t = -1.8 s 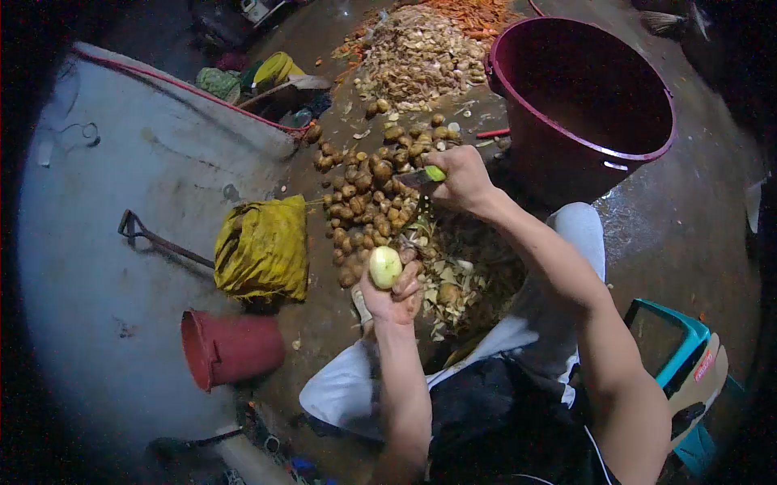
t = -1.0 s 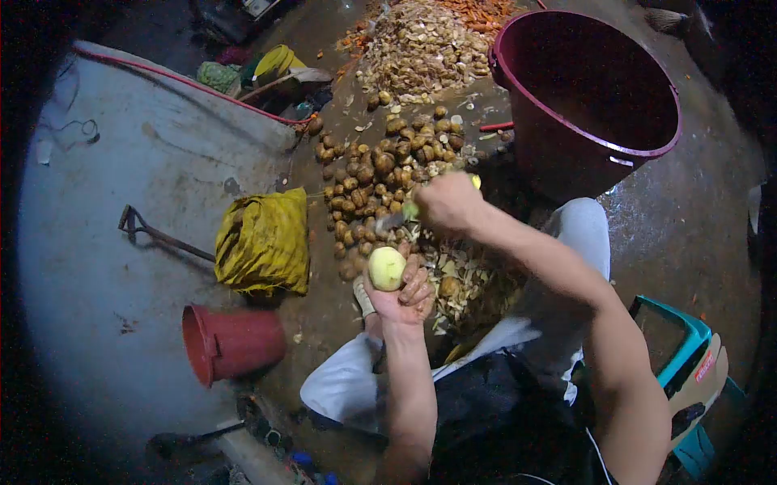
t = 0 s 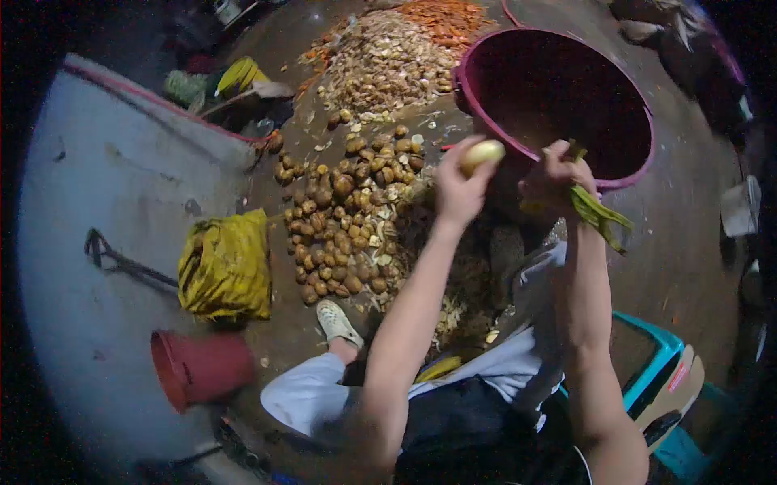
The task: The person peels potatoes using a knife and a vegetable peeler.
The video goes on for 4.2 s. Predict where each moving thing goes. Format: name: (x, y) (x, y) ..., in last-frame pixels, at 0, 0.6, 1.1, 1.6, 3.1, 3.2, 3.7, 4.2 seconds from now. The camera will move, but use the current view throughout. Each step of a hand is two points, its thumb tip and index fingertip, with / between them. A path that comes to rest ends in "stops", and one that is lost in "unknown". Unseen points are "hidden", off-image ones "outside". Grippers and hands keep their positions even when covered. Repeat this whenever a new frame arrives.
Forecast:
large potato: (344, 186) (344, 186) (344, 186) (346, 185) (303, 265) (299, 265) (285, 265) (299, 262)
green-handled knife: (541, 189) (502, 187) (447, 222) (445, 223) (348, 243) (350, 243) (330, 257) (335, 261)
left hand: (494, 157)/(482, 138) (480, 185)/(472, 157) (345, 201)/(334, 193) (353, 188)/(341, 183) (324, 275)/(284, 263) (321, 276)/(280, 262) (302, 273)/(263, 262) (309, 268)/(278, 252)
right hand: (545, 165)/(543, 160) (495, 177)/(500, 170) (456, 217)/(461, 210) (458, 211)/(461, 212) (350, 263)/(354, 248) (343, 263)/(348, 249) (333, 277)/(335, 256) (340, 278)/(343, 261)

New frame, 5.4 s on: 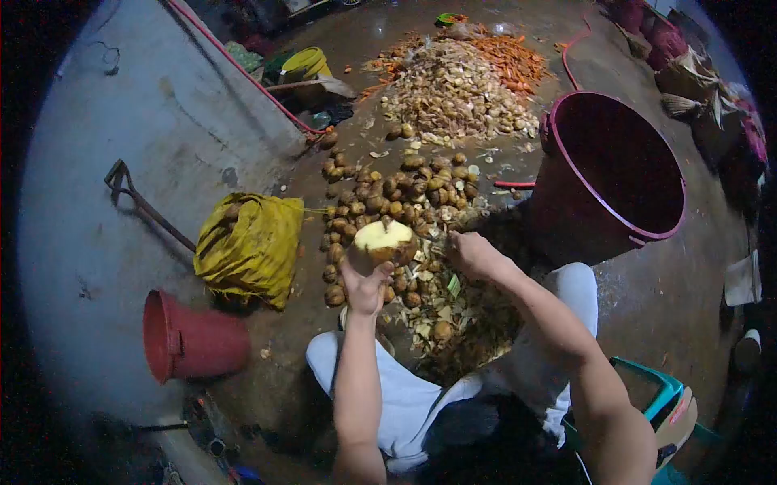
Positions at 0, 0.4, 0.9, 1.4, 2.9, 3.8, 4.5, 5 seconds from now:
large potato: (384, 245) (395, 258) (406, 280) (411, 264) (407, 261) (407, 248) (403, 255) (415, 268)
green-handled knife: (447, 246) (433, 238) (433, 270) (439, 246) (429, 253) (421, 260) (433, 240) (434, 244)
left hand: (387, 262)/(363, 233) (396, 274)/(383, 234) (399, 292)/(402, 249) (388, 265)/(391, 238) (386, 249)/(404, 242) (381, 251)/(407, 242) (402, 279)/(399, 232) (411, 299)/(408, 240)
right hand: (454, 255)/(458, 245) (428, 256)/(441, 244) (424, 303)/(450, 280) (424, 293)/(453, 258) (416, 282)/(443, 265) (413, 271)/(448, 265) (418, 271)/(436, 249) (425, 301)/(436, 253)

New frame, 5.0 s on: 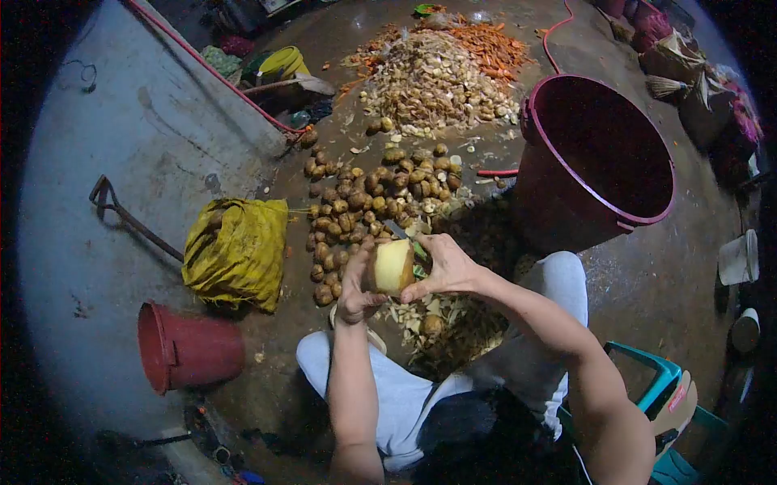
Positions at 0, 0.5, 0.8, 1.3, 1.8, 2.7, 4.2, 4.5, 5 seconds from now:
large potato: (391, 267) (387, 246) (385, 256) (390, 258) (390, 255) (384, 251) (389, 260) (387, 259) (386, 276)
green-handled knife: (410, 241) (408, 258) (412, 235) (414, 237) (416, 236) (415, 232) (425, 217) (414, 239) (412, 248)
left hand: (388, 299)/(383, 238) (394, 274)/(374, 227) (379, 287)/(376, 233) (378, 292)/(384, 237) (379, 290)/(385, 233) (387, 278)/(375, 234) (384, 293)/(380, 236) (377, 295)/(375, 235) (348, 289)/(382, 247)
right hand: (403, 301)/(413, 249) (398, 272)/(429, 252) (399, 291)/(415, 238) (399, 297)/(414, 241) (403, 294)/(434, 251) (396, 275)/(427, 240) (412, 231)/(432, 238) (401, 291)/(421, 243) (409, 311)/(432, 260)

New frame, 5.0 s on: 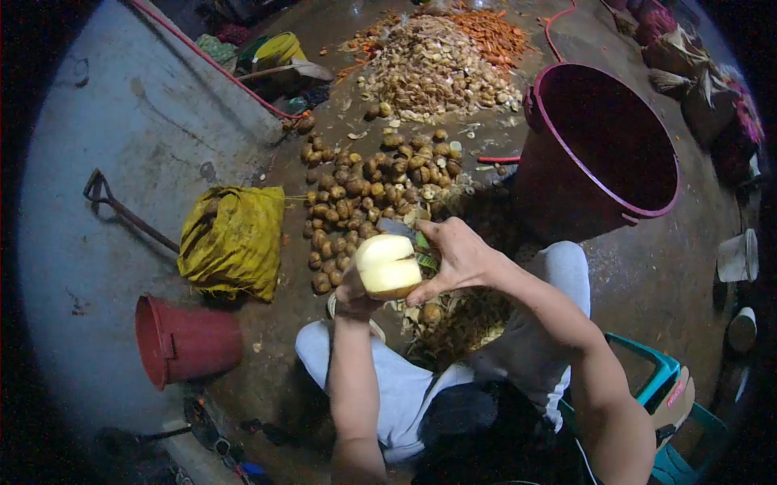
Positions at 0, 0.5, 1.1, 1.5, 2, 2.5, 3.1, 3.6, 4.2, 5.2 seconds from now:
large potato: (387, 266) (379, 256) (387, 250) (392, 254) (386, 252) (384, 236) (388, 247) (382, 242) (390, 248) (398, 245)
green-handled knife: (415, 236) (412, 273) (417, 233) (416, 240) (412, 257) (407, 249) (420, 223) (413, 237) (416, 224) (416, 223)
left hand: (348, 280)/(383, 235) (351, 281)/(372, 226) (393, 285)/(378, 221) (395, 286)/(384, 224) (397, 287)/(378, 226) (389, 253)/(358, 220) (391, 275)/(377, 219) (393, 269)/(365, 221) (387, 276)/(371, 234) (396, 277)/(392, 230)
right hand: (412, 303)/(436, 249) (405, 296)/(433, 262) (407, 288)/(432, 241) (403, 289)/(437, 249) (396, 284)/(424, 258) (395, 251)/(416, 272) (403, 278)/(427, 234) (398, 269)/(432, 244) (399, 279)/(424, 236) (401, 279)/(427, 239)

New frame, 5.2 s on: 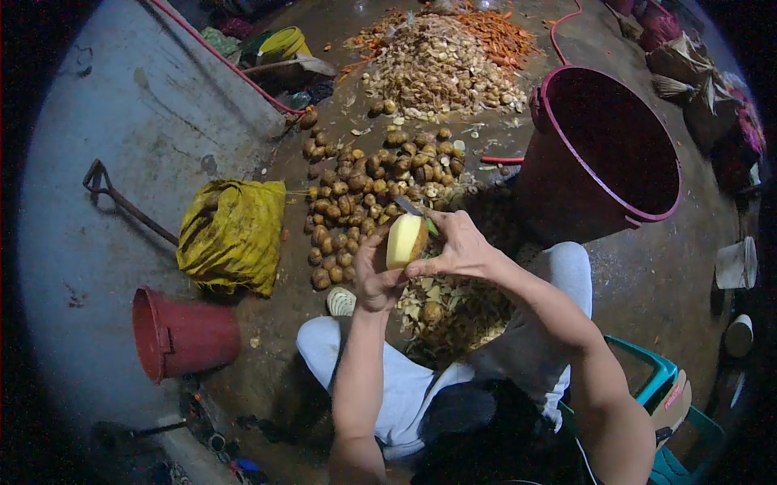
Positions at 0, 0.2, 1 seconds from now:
right hand: (408, 275)/(434, 236) (407, 273)/(436, 235) (414, 244)/(435, 233)

